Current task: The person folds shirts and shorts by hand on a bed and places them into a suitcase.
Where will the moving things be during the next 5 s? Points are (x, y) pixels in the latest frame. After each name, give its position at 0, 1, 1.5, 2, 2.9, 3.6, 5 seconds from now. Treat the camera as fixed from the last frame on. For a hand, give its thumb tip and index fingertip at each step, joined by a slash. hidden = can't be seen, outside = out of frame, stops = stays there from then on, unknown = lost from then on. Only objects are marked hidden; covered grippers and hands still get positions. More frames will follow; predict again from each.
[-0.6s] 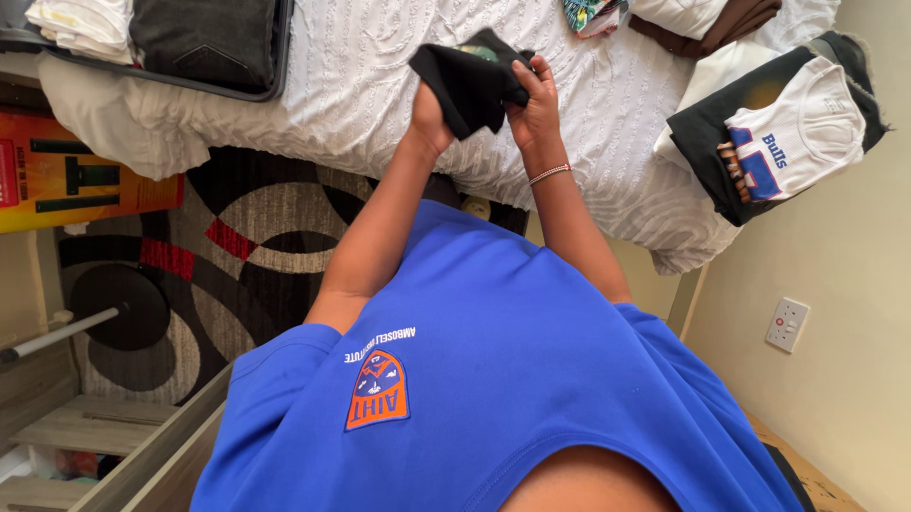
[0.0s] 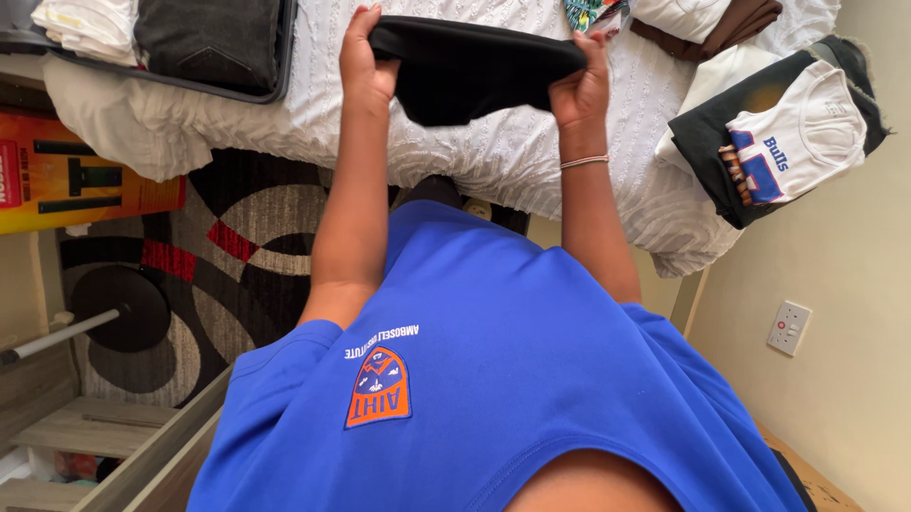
black t-shirt with green print: (473, 68) (495, 85) (491, 78) (436, 71) (434, 70) (437, 71) (474, 29)
left hand: (377, 13)/(369, 9) (464, 50)/(467, 37) (336, 25)/(341, 32) unknown
right hand: (578, 38)/(595, 35) (596, 65)/(599, 65) (656, 71)/(657, 84) (520, 45)/(544, 38) (479, 128)/(494, 128) (466, 148)/(474, 147) (520, 32)/(527, 15)

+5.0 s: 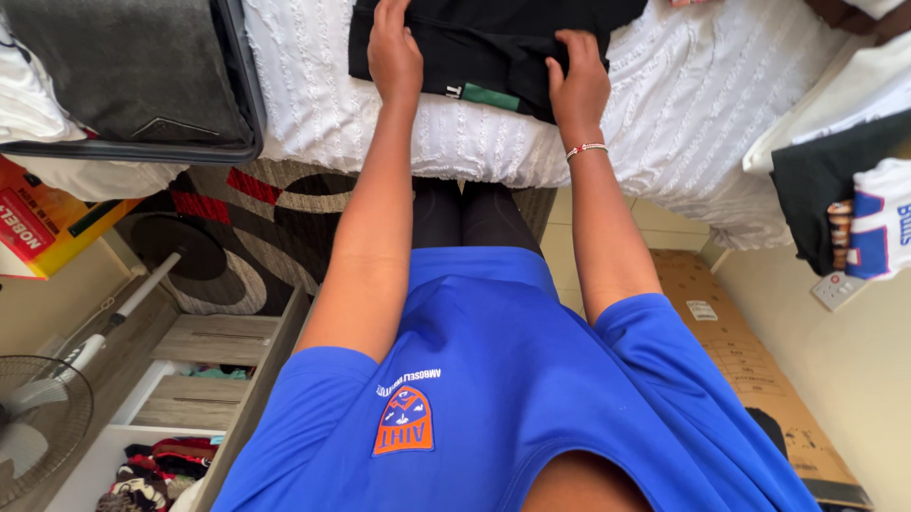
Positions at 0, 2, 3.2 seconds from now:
black t-shirt with green print: (484, 50) (521, 39) (486, 50)
left hand: (404, 28)/outside outside (378, 13)/(388, 3)
right hand: (551, 54)/(562, 33) outside (571, 84)/(560, 73)

